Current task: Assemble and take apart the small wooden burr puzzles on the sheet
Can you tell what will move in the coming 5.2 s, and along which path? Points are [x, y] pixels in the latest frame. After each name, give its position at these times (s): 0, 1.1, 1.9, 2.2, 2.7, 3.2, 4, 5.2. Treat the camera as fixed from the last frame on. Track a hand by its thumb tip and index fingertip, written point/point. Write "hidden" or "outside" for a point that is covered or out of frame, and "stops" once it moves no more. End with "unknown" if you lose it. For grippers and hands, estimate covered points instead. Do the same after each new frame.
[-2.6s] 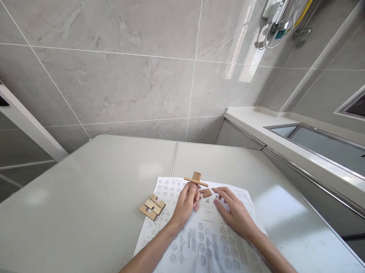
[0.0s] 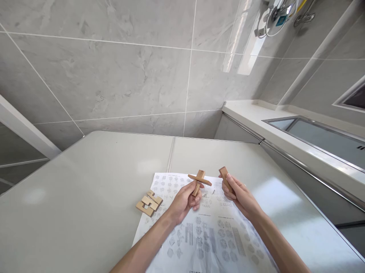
dark wooden cross puzzle: [200, 180] [201, 183] [203, 190] [203, 190] [204, 190] [214, 174] [238, 173] [239, 175]
dark wooden slat piece: [226, 178] [210, 187] [211, 191] [210, 191] [209, 190] hidden hidden hidden
left hand: [198, 180]/[203, 190] [201, 184]/[203, 194] [213, 204]/[211, 214] [209, 202]/[210, 215] [206, 197]/[207, 210] [199, 184]/[199, 200] [195, 207]/[184, 220] [161, 201]/[150, 189]
right hand: [227, 174]/[221, 181] [214, 188]/[203, 185] [210, 191]/[205, 196] [209, 192]/[204, 199] [210, 193]/[206, 201] [217, 181]/[217, 189] [229, 172]/[227, 181] [202, 192]/[201, 197]

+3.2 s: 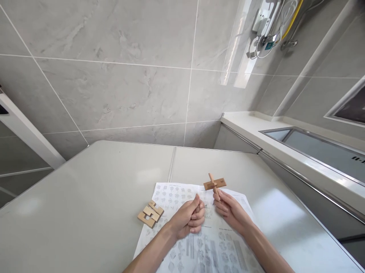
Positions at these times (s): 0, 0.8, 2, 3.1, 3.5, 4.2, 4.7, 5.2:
dark wooden cross puzzle: [215, 184] [239, 183] stops
light notched wooden piece: [146, 220] [146, 220] [150, 218] [195, 209] [189, 206] [195, 201] [200, 211] [201, 213]
light notched wooden piece: [157, 208] [157, 208] [158, 206] [205, 208] [204, 207] [208, 200] [201, 206] [201, 206]
light notched wooden piece: [151, 213] [151, 213] [153, 212] [199, 208] [198, 209] hidden hidden hidden
left hand: [201, 193]/[201, 210] [197, 216]/[187, 230] [164, 211]/[152, 199] [208, 224]/[208, 200] [196, 223]/[194, 199] [202, 216]/[196, 191] [207, 227]/[202, 198] [208, 229]/[202, 200]
right hand: [218, 191]/[219, 199] [230, 183]/[228, 192] [203, 202]/[203, 208] [212, 193]/[210, 199] [202, 215]/[206, 211] [214, 203]/[206, 197] [207, 210]/[206, 205] [206, 208]/[206, 207]

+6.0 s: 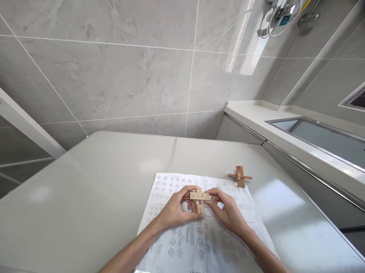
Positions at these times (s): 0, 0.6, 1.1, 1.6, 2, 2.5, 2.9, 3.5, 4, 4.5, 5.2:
light notched wooden piece: [200, 204] [199, 200] [190, 189] [192, 191] [193, 192] [194, 192] [196, 196] [199, 202] [199, 203] [201, 205] [212, 180]
light notched wooden piece: [200, 196] [199, 192] [190, 181] [191, 183] [192, 183] [192, 186] [195, 188] [195, 195] [195, 196] [202, 204] [212, 180]
light notched wooden piece: hidden hidden [200, 205] [207, 196] [209, 191] [211, 189] [209, 195] [205, 198] [205, 202] [204, 202] [212, 180]
left hand: [205, 220]/[202, 192] [205, 215]/[200, 187] [198, 197]/[189, 177] [199, 199]/[191, 178] [200, 201]/[192, 180] [200, 200]/[194, 183] [203, 206]/[196, 185] [202, 209]/[201, 191] [204, 213]/[203, 192] [204, 222]/[205, 195] [199, 204]/[196, 183]
right hand: [206, 199]/[204, 197] [205, 198]/[205, 193] [200, 209]/[198, 205] [204, 197]/[204, 188] [208, 190]/[206, 190] [208, 192]/[206, 184] [206, 196]/[205, 194] [206, 202]/[202, 198] [207, 202]/[202, 199] [205, 201]/[209, 211] [218, 182]/[217, 196]

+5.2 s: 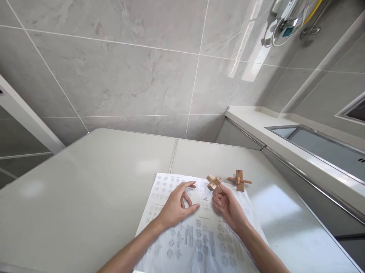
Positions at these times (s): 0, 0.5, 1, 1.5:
light notched wooden piece: [214, 183] [224, 180] stops
light notched wooden piece: [214, 183] [224, 180] stops
light notched wooden piece: [214, 183] [224, 180] stops
left hand: [201, 206]/[197, 185] [198, 201]/[196, 192] stops
right hand: [220, 184]/[218, 199] [227, 179]/[226, 186] [229, 178]/[231, 186] [230, 179]/[235, 190]

